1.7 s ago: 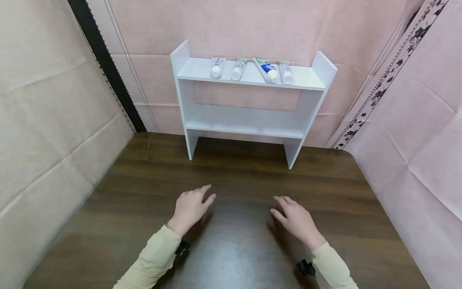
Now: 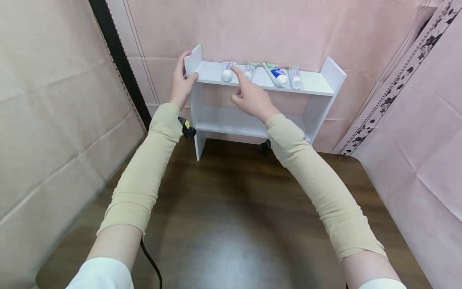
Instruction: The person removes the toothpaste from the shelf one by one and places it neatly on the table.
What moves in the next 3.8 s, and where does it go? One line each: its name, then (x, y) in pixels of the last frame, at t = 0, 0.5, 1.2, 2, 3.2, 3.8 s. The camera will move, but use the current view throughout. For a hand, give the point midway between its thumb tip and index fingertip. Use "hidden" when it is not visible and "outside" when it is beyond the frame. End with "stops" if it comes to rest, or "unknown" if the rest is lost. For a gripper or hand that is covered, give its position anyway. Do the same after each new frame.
white toothpaste tube with blue lettering: (228, 71) (226, 77) (224, 78) (226, 142) (216, 191) (214, 195)
right hand: (230, 81) (223, 80) (225, 86) (228, 145) (212, 204) (220, 160)

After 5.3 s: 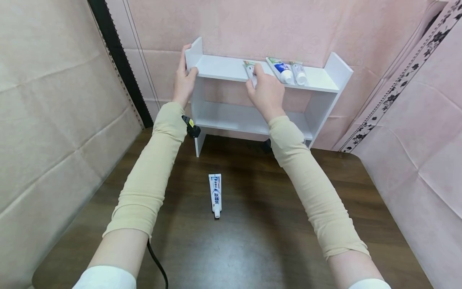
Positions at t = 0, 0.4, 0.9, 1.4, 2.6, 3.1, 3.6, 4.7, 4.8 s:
white toothpaste tube with green end: (250, 72) (252, 76) (255, 82) (260, 95) (245, 181) (243, 185) (244, 188) stops
right hand: (250, 76) (251, 80) (254, 90) (259, 102) (244, 187) (239, 197) (240, 195) (284, 75) (283, 76)

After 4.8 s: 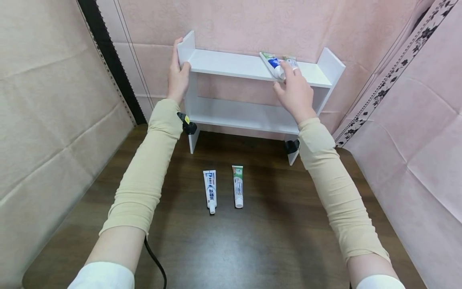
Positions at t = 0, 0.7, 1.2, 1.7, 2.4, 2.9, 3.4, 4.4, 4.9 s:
blue and green toothpaste tube: (274, 65) (276, 70) (276, 72) (276, 76) (284, 96) (267, 143) (266, 170) (262, 181) (262, 183)
right hand: (277, 71) (276, 73) (277, 75) (278, 82) (286, 101) (271, 143) (269, 169) (259, 188) (259, 188)

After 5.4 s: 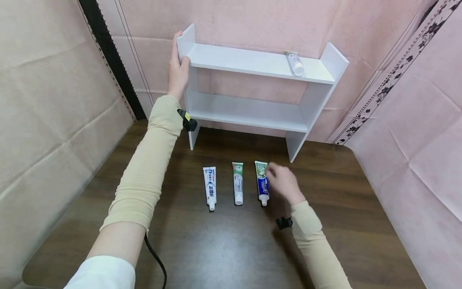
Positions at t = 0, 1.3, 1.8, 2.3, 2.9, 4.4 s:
white toothpaste tube with green end: (295, 63) (294, 66) (296, 70) (299, 77) (305, 93) (285, 183)
right hand: (264, 170) (300, 68) (299, 72) (302, 82) (307, 103) (284, 189)

